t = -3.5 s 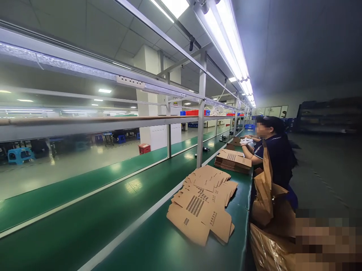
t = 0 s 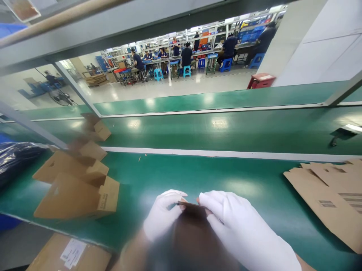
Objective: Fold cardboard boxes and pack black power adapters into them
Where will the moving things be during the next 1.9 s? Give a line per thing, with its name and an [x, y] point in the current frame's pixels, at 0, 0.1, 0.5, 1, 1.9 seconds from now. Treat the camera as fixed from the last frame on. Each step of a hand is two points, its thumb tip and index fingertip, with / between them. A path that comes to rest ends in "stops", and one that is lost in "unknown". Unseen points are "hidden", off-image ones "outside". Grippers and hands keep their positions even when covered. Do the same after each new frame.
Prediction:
brown cardboard box: [193, 236] [193, 234] [197, 236] [199, 229] [192, 209]
left hand: [185, 205]/[189, 207] [185, 204]/[189, 205] [186, 207]/[190, 208] [181, 200]/[186, 204] [161, 148]/[155, 141]
right hand: [216, 209]/[207, 212] [215, 207]/[206, 210] [204, 205]/[203, 212] [205, 159]/[203, 155] [194, 155]/[191, 154]

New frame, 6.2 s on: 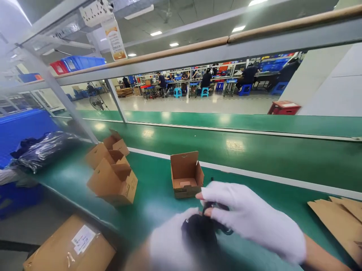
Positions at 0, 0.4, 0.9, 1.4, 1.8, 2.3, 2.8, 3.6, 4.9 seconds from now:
black power adapter with cable: [203, 228] [186, 204] [189, 174] [196, 193] [196, 197] [189, 195] [198, 205] [202, 177] [191, 179]
left hand: outside/[211, 224] [190, 234]/[194, 201] [173, 181]/[169, 166] [173, 184]/[172, 170] [173, 186]/[172, 171] [172, 188]/[168, 175] [181, 194]/[182, 179] [192, 194]/[192, 184] [187, 191]/[183, 170]
right hand: [203, 206]/[196, 206] [192, 215]/[182, 206] [186, 170]/[183, 162] [179, 181]/[182, 182] [179, 186]/[181, 187] [195, 195]/[195, 198] [223, 234]/[213, 222] [207, 175]/[206, 175] [190, 180]/[187, 176]

